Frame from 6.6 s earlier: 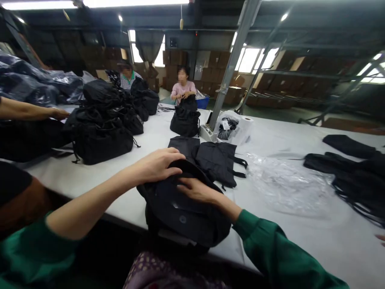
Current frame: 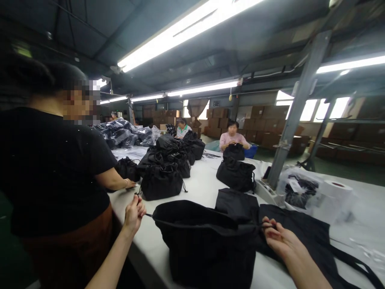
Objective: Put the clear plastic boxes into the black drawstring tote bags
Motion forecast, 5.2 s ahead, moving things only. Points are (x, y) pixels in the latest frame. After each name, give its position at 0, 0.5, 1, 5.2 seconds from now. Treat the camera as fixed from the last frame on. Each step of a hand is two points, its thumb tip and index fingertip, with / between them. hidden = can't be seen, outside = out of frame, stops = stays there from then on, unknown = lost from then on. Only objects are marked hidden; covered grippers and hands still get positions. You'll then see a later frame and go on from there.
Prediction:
black drawstring tote bag: (206, 245) (209, 240) (206, 230) (212, 230)
clear plastic box: hidden hidden (205, 225) (227, 220)
left hand: (137, 194)/(140, 200) (147, 194)/(149, 200) unknown
right hand: (272, 221)/(275, 220) (263, 212)/(265, 213) (272, 224)/(270, 227) (263, 214)/(258, 230)

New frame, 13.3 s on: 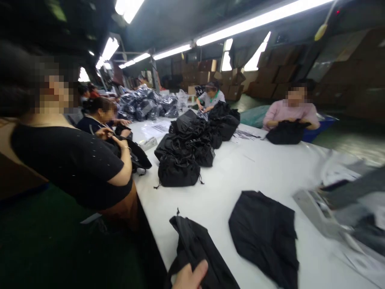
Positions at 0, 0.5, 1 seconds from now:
black drawstring tote bag: hidden (221, 277) (223, 286)
left hand: (203, 251)/(198, 274) (201, 262)/(189, 275) (222, 260)/(223, 263)

